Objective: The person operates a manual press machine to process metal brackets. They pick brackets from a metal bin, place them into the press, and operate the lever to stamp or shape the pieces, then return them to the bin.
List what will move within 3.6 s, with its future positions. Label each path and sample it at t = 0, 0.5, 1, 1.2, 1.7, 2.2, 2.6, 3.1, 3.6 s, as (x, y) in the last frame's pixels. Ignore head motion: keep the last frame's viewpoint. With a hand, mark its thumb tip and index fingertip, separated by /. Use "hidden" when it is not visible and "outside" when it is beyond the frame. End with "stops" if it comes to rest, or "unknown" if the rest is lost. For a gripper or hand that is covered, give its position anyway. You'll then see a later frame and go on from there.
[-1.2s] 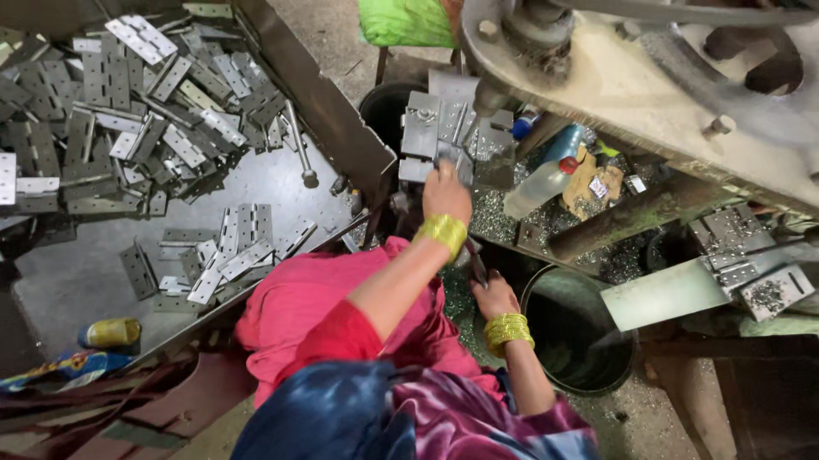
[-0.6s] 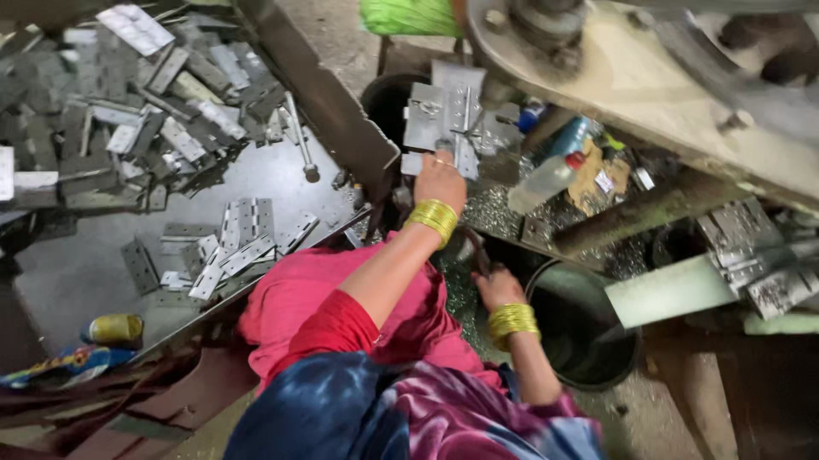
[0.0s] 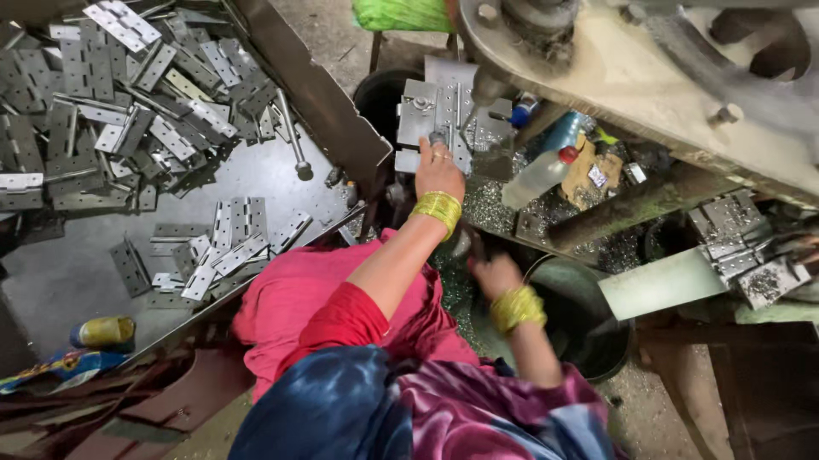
dark metal lever handle: (475, 245) (472, 262) (477, 255) (473, 258) (476, 235) (479, 242) (480, 233) (471, 261) (471, 259)
steel hinge bracket: (456, 112) (458, 90) (456, 78) (461, 72) (458, 67) (458, 67) (458, 67) hidden hidden
steel hinge bracket: hidden hidden hidden hidden (452, 160) (457, 134) (453, 140) (451, 143) (451, 136)
left hand: (454, 174)/(444, 162) (454, 161)/(446, 149) (445, 147)/(443, 137) (456, 141)/(451, 127) (442, 190)/(447, 178) (459, 166)/(458, 159) (466, 161)/(456, 157) (451, 177)/(445, 176) (453, 161)/(448, 159)
right hand: (469, 268)/(483, 269) (467, 266)/(482, 266) (467, 271)/(484, 272) (468, 269)/(485, 270) (470, 252)/(485, 245) (468, 256)/(483, 245) (470, 253)/(491, 250) (463, 271)/(478, 266) (462, 275)/(475, 275)

